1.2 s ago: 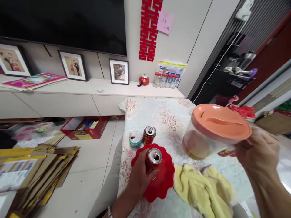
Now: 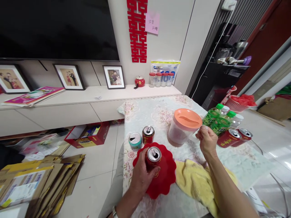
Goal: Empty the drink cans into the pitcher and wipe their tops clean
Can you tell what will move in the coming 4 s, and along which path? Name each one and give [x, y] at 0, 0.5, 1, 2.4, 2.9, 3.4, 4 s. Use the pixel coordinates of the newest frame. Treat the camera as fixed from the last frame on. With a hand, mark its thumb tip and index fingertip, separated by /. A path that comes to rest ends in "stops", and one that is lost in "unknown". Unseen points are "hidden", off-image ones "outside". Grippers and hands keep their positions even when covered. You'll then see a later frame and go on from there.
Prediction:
yellow cloth: [201, 183] [201, 183] [209, 182] [203, 184] [198, 179] [192, 178] [192, 180]
open red drink can: [153, 158] [153, 158] [154, 159] [155, 164] stops
left hand: [156, 166]/[149, 149] [157, 166]/[149, 149] [158, 169]/[150, 149] [165, 172]/[156, 151] [167, 169]/[158, 150] [164, 170]/[157, 151] [165, 168]/[157, 151]
right hand: [201, 126]/[201, 134] [204, 152]/[204, 147] [193, 180]/[194, 183] [181, 168]/[178, 165] [171, 163]/[165, 156] [166, 164]/[163, 169] [166, 156]/[165, 158]

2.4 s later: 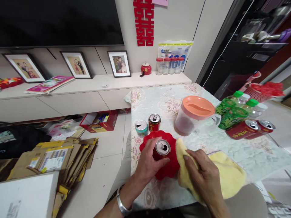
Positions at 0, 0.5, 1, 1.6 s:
yellow cloth: [213, 173] [206, 167] [198, 165] [198, 167]
right hand: [188, 156]/[184, 153] [177, 150]/[171, 143] [172, 150]/[168, 154] [172, 143]/[171, 145]

